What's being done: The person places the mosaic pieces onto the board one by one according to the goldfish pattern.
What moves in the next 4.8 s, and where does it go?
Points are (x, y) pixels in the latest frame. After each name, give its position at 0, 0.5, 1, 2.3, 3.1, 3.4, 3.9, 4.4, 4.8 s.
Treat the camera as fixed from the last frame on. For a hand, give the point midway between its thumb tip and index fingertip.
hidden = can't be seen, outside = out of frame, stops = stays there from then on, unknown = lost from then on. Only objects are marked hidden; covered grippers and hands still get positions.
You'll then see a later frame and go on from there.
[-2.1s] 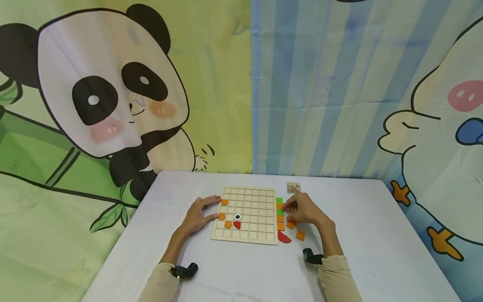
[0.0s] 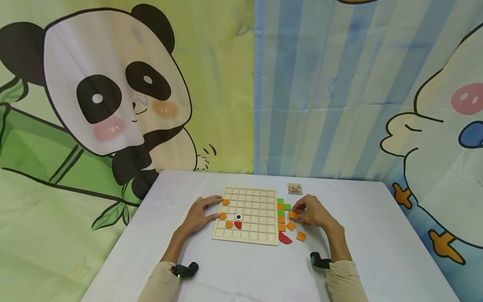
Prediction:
orange square tile: (292, 215) (288, 212) (281, 213) (260, 212) (252, 211) (249, 210) (245, 209) (242, 208) (241, 208)
right hand: (292, 217) (287, 216) (280, 216) (259, 215) (251, 214) (247, 213) (243, 211) stops

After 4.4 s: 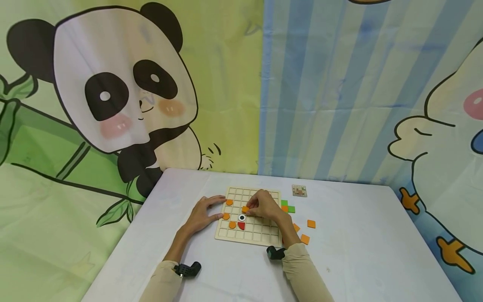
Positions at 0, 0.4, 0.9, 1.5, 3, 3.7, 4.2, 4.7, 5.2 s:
red quarter-circle tile: (291, 243) (291, 243) (291, 243) (291, 243) (291, 243) (291, 243) (290, 242) (290, 240) (286, 231)
right hand: (244, 212) (244, 212) (243, 211) (242, 211) (273, 219) (287, 236) (289, 244) (289, 243) (285, 234)

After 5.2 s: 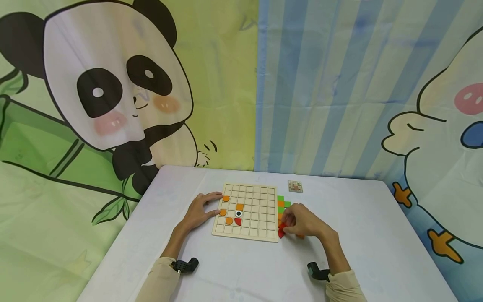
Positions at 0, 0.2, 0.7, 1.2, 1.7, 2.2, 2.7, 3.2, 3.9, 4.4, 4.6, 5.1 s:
red quarter-circle tile: (282, 226) (279, 223) (274, 218) (267, 215) (261, 207) (255, 203) (250, 201) (246, 197) (241, 200) stops
right hand: (281, 229) (277, 226) (273, 219) (268, 214) (262, 206) (255, 201) (251, 199) (246, 196) (241, 196) (240, 198) (240, 198) (250, 199)

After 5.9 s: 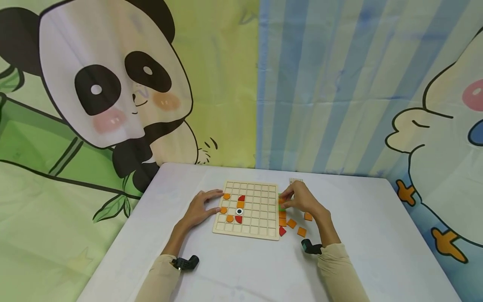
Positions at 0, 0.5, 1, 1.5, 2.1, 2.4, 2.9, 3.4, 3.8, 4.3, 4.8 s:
orange square tile: (308, 216) (308, 216) (308, 216) (308, 217) (309, 217) (309, 217) (308, 218) (307, 217) (304, 215) (300, 215) (293, 214)
right hand: (279, 204) (289, 207) (298, 212) (304, 215) (308, 220) (309, 219) (310, 220) (308, 219) (304, 217) (300, 217) (294, 217)

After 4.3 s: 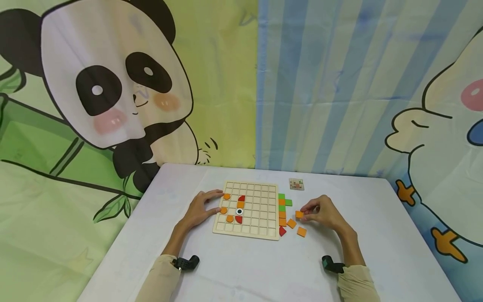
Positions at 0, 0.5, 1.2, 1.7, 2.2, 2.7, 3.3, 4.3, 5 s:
orange square tile: (300, 215) (293, 214) (284, 215) (279, 216) (272, 217) (266, 218) (256, 220) (248, 220) (246, 220)
right hand: (300, 217) (294, 217) (284, 219) (279, 219) (272, 220) (265, 221) (255, 222) (247, 223) (246, 223)

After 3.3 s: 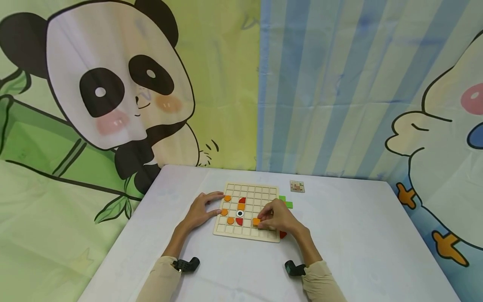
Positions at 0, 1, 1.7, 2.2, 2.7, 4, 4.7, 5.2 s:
orange square tile: (257, 221) (249, 222) stops
right hand: (256, 224) (248, 225) (246, 225) (251, 224) (273, 222) (293, 230) (293, 229) (293, 226)

